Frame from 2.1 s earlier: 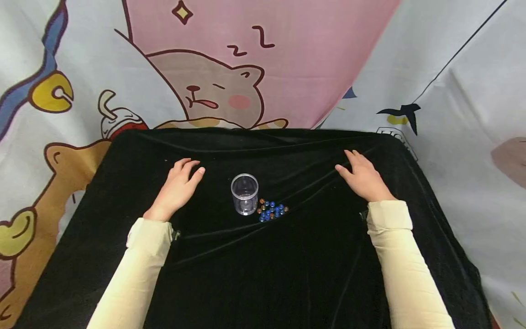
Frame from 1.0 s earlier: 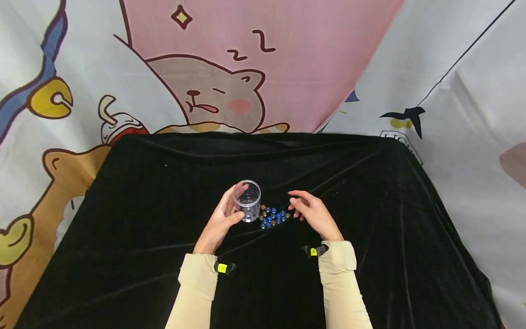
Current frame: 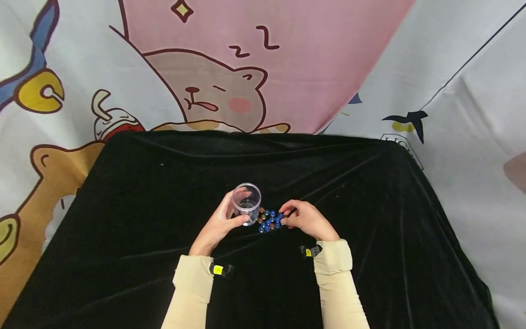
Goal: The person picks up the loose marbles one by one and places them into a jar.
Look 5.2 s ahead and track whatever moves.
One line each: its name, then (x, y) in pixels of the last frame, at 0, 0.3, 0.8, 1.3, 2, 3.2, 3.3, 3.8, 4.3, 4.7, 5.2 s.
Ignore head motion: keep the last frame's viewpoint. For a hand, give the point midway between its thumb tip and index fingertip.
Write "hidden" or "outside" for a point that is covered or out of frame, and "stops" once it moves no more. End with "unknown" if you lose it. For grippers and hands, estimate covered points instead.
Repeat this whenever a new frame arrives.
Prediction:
dark amber marble: (286, 218) (285, 217) (285, 213) (288, 206) (286, 189) (260, 200) (259, 199) (255, 200) stops
right hand: (288, 217) (288, 217) (288, 212) (296, 206) (293, 191) (266, 201) (266, 201) (261, 202) stops

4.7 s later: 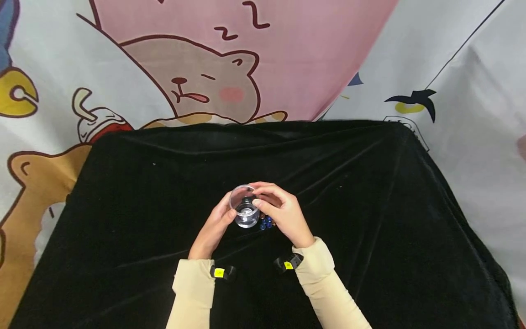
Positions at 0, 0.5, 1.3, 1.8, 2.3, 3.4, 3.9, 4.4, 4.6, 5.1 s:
dark amber marble: (253, 196) (253, 197) (254, 197) hidden hidden (248, 209) stops
right hand: (260, 198) (260, 198) (260, 195) (272, 191) (285, 189) (280, 207) (282, 212) (283, 212) (283, 209) (284, 203)

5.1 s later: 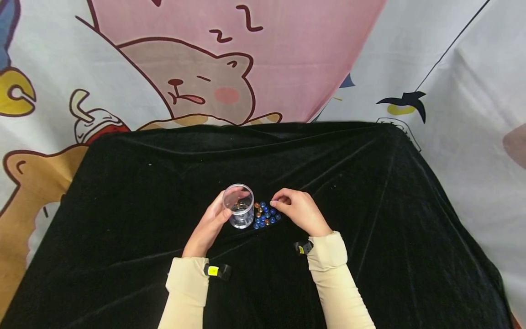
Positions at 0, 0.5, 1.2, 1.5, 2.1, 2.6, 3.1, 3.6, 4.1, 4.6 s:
blue marble: (274, 201) (271, 198) (269, 188) (267, 186) (259, 187) (251, 191) (249, 191) (243, 208) (243, 208) hidden
right hand: (278, 202) (276, 198) (272, 188) (270, 185) (262, 187) (255, 191) stops

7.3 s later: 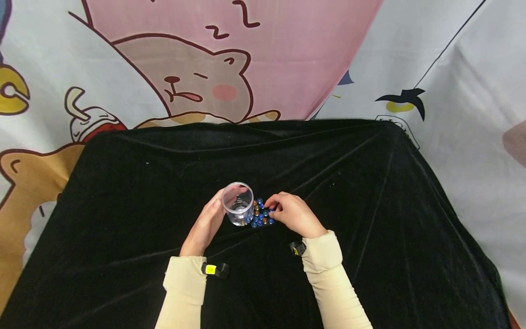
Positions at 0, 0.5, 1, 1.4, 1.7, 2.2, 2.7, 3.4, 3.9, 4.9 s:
blue marble: (271, 209) (270, 205) (270, 194) (268, 185) (262, 185) (252, 190) (249, 192) (236, 206) stops
right hand: (274, 211) (273, 207) (274, 194) (271, 185) (265, 185) (255, 191) (252, 193) (253, 193) (253, 193) (262, 186)

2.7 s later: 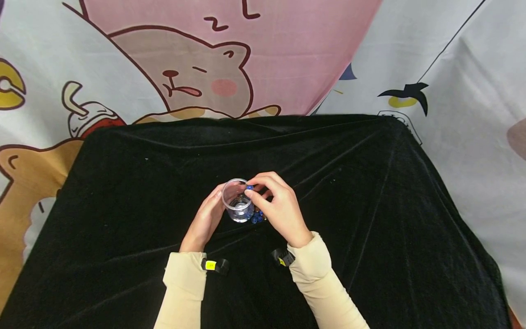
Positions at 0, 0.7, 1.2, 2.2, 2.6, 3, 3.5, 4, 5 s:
blue marble: (249, 188) (235, 203) stops
right hand: (252, 189) (253, 190) (253, 190) (262, 183) (265, 190) (265, 202) (267, 208) (276, 206) (281, 204)

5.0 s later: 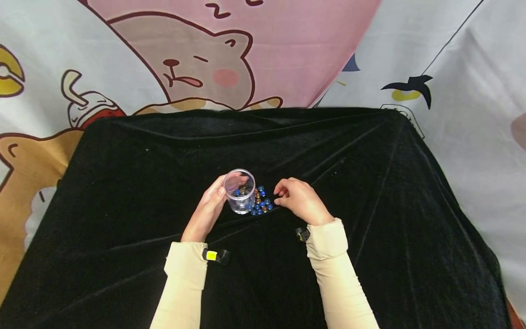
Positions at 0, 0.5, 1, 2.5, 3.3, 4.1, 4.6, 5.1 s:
dark blue-green marble: (278, 198) (280, 197) (276, 192) (254, 174) (242, 179) hidden hidden hidden
right hand: (282, 197) (284, 198) (281, 193) (258, 176) (245, 179) (251, 175) (258, 173) (264, 172)

